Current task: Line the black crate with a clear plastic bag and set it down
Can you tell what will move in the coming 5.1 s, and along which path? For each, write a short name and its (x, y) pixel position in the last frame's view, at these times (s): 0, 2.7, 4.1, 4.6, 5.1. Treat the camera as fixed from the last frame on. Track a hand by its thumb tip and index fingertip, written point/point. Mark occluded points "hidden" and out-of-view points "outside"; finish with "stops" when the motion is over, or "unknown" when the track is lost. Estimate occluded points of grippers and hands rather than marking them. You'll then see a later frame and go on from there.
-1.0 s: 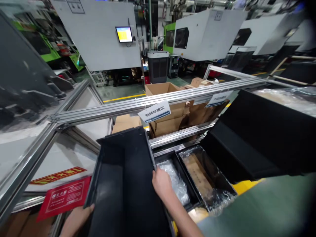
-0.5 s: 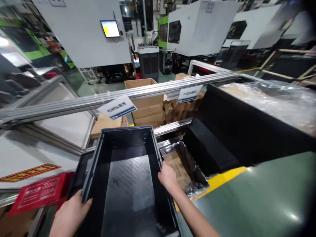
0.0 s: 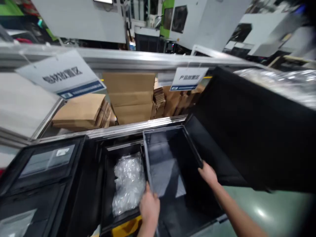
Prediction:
black plastic crate: (177, 178) (171, 165) stops
clear plastic bag: hidden hidden (137, 196) outside outside
left hand: (151, 193)/(146, 184) (88, 186)/(97, 188) (129, 114)/(130, 114) (143, 130)/(145, 131) outside

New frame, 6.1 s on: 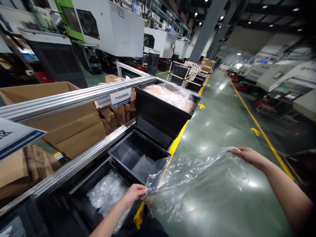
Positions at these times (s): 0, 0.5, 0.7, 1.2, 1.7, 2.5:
clear plastic bag: (193, 181) (140, 184) (150, 180) (144, 166) (136, 173) (129, 186)
left hand: (149, 188)/(148, 191) (114, 136)/(106, 131) (169, 154)/(165, 146) (126, 141)/(123, 140) (121, 169)/(118, 175) (72, 166)/(71, 169)
right hand: (230, 148)/(230, 151) (198, 158)/(203, 163) (161, 143)/(161, 141) (160, 167)/(163, 171) (152, 157)/(162, 161) (189, 164)/(189, 158)

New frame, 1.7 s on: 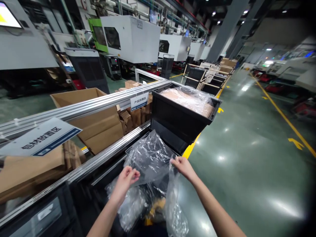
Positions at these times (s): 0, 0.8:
clear plastic bag: (153, 174) (146, 187)
left hand: (139, 169)/(137, 174) (101, 161)/(99, 163)
right hand: (169, 160)/(178, 166) (207, 173)/(208, 166)

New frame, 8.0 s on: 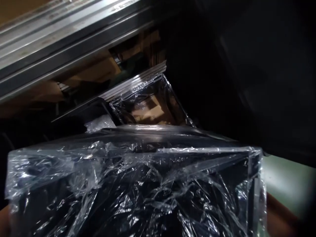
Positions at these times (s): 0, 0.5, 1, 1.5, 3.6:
black plastic crate: hidden (141, 205) (140, 206) (141, 193) (155, 166)
clear plastic bag: hidden (141, 200) (140, 202) (141, 190) (153, 162)

